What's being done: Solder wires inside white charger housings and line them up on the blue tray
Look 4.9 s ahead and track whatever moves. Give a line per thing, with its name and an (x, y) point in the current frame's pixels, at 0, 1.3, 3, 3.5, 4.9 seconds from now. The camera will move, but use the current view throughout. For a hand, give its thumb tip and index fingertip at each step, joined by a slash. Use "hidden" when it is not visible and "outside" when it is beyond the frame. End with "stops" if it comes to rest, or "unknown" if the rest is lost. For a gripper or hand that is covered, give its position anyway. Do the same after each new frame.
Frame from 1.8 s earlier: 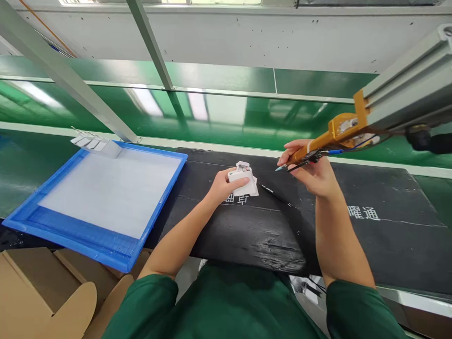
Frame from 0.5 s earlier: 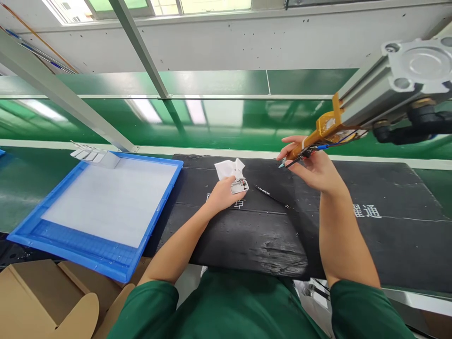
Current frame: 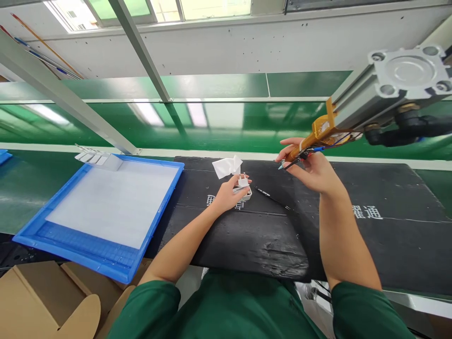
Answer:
orange and silver hanging dispenser tool: (331, 121) (329, 122) (398, 108) stops
white charger housing: (243, 187) (245, 191) (199, 168) stops
left hand: (248, 189)/(248, 179) (249, 195)/(244, 186) (206, 169)/(192, 157) stops
right hand: (281, 165)/(279, 157) (280, 164)/(280, 159) (335, 172)/(338, 168) (288, 189)/(274, 184) (281, 192)/(268, 188)

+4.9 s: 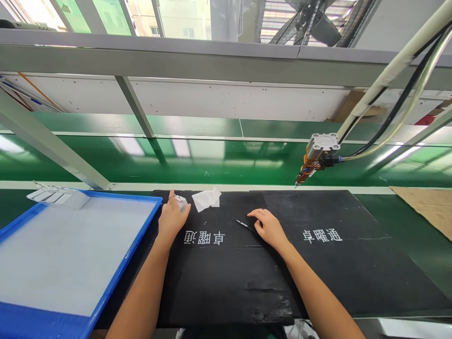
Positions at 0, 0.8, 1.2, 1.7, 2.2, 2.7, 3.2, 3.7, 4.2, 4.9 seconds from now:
orange and silver hanging dispenser tool: (314, 157) (314, 157) (314, 157) (314, 157) (314, 157) (314, 157) (314, 157) (307, 156) (259, 181) (260, 180)
white charger housing: (180, 203) (179, 201) (181, 200) (172, 201) stops
white charger housing: (336, 174) (336, 174) (282, 167) (251, 195) (249, 225) (249, 233) (224, 225) (219, 224) (213, 219) (213, 220)
left hand: (188, 205)/(171, 191) (185, 205)/(171, 189) (184, 206)/(176, 187) (179, 205)/(162, 186) (238, 220)/(236, 203) (235, 223)/(246, 214) (243, 221)/(241, 207) (244, 222)/(242, 208) (239, 215)/(236, 205) (240, 216)/(236, 205)
right hand: (259, 222)/(246, 218) (266, 186)/(275, 173) (283, 163)/(289, 162) (257, 195)/(260, 189) (243, 224)/(245, 208) (241, 225)/(244, 209) (299, 195)/(308, 189) (280, 179)/(284, 168) (232, 209)/(235, 189) (234, 211)/(237, 189)

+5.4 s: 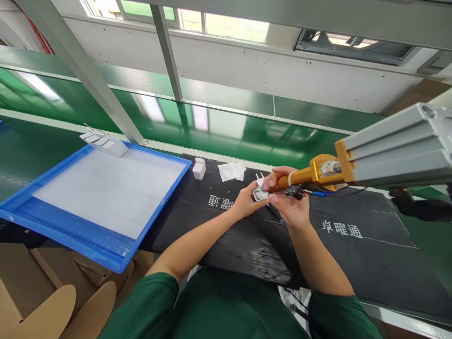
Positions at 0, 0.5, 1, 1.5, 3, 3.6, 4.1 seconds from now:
orange and silver hanging dispenser tool: (342, 164) (343, 165) (343, 163) (363, 162) stops
white charger housing: (261, 191) (260, 191) (251, 180) (259, 191) (253, 198) stops
left hand: (271, 200)/(264, 191) (272, 199)/(264, 188) (258, 185)/(254, 177) (265, 192)/(262, 190) (261, 201)/(257, 194) (259, 198)/(263, 188) (258, 203)/(255, 193)
right hand: (269, 196)/(276, 174) (271, 195)/(277, 173) (288, 190)/(288, 166) (320, 188)/(322, 174) (322, 191)/(332, 177) stops

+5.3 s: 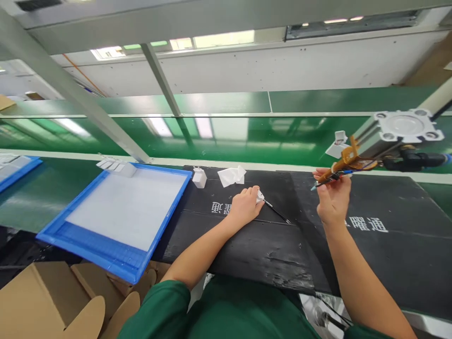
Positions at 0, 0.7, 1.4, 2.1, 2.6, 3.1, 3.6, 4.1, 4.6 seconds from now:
orange and silver hanging dispenser tool: (355, 153) (361, 150) (371, 149) (356, 156) (361, 153) (369, 154) (317, 167) (283, 162) (283, 165)
white charger housing: (259, 197) (200, 178) stops
white charger housing: (337, 147) (337, 147) (337, 147) (308, 139) (292, 179) (281, 208) (251, 201) (237, 194) (236, 194)
left hand: (261, 201)/(257, 191) (206, 178)/(188, 161) (263, 214)/(260, 190) (292, 150)/(286, 138) (256, 184)/(253, 170) (259, 201)/(264, 184) (263, 202)/(260, 193) (262, 198)/(259, 185) (262, 198)/(259, 185)
right hand: (317, 185)/(328, 171) (316, 183)/(324, 169) (328, 179)/(334, 168) (320, 183)/(323, 172) (320, 182)/(326, 169) (320, 184)/(330, 171) (275, 197)/(284, 170) (268, 189)/(271, 169) (267, 192)/(272, 168)

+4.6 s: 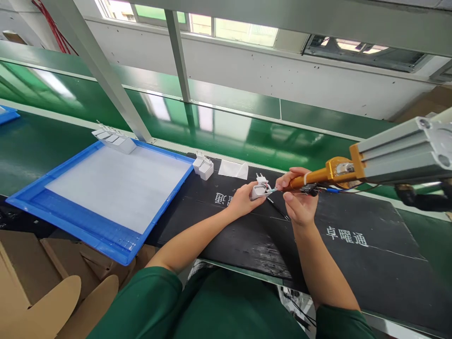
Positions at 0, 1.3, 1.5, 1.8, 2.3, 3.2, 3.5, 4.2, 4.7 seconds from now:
orange and silver hanging dispenser tool: (353, 165) (361, 167) (366, 161) (371, 160) (387, 156) stops
white charger housing: (260, 188) (259, 192) (264, 195) (272, 193) (279, 185) (281, 187) (280, 189) stops
black tweezers: (278, 208) (278, 208) (278, 208) (278, 208) (278, 208) (291, 208) (289, 210) (291, 212) (288, 216)
left hand: (265, 198)/(263, 186) (267, 199)/(264, 189) (269, 201)/(266, 194) (268, 201)/(263, 196) (266, 201)/(263, 191) (270, 204)/(266, 196) (273, 207)/(268, 198) (271, 207)/(268, 197) (269, 207)/(268, 195)
right hand: (284, 192)/(292, 170) (299, 190)/(310, 170) (315, 188)/(324, 170) (316, 192)/(345, 176) (291, 198)/(290, 194) (283, 211)/(287, 208) (282, 210)/(284, 209) (283, 210)/(284, 210) (280, 214)/(281, 213)

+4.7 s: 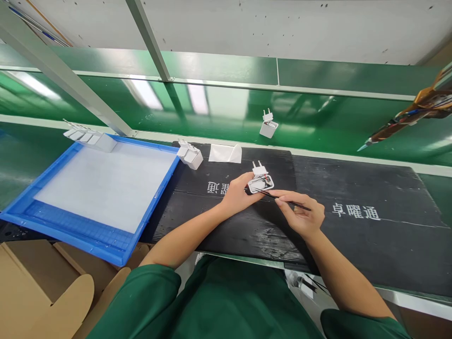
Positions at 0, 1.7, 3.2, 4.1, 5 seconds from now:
white charger housing: (261, 182) (244, 173) (245, 178) (244, 180) (191, 178)
white charger housing: (268, 127) (229, 124) (280, 167) (280, 167) (267, 174)
black tweezers: (286, 201) (259, 199) stops
left hand: (265, 192)/(264, 179) (251, 184)/(247, 175) (245, 179)/(253, 165) (246, 186)/(244, 171) (234, 177)/(230, 156)
right hand: (276, 200)/(277, 201) (224, 126)/(227, 121) (279, 173)/(281, 165) (278, 173)/(280, 165) (265, 185)/(268, 167)

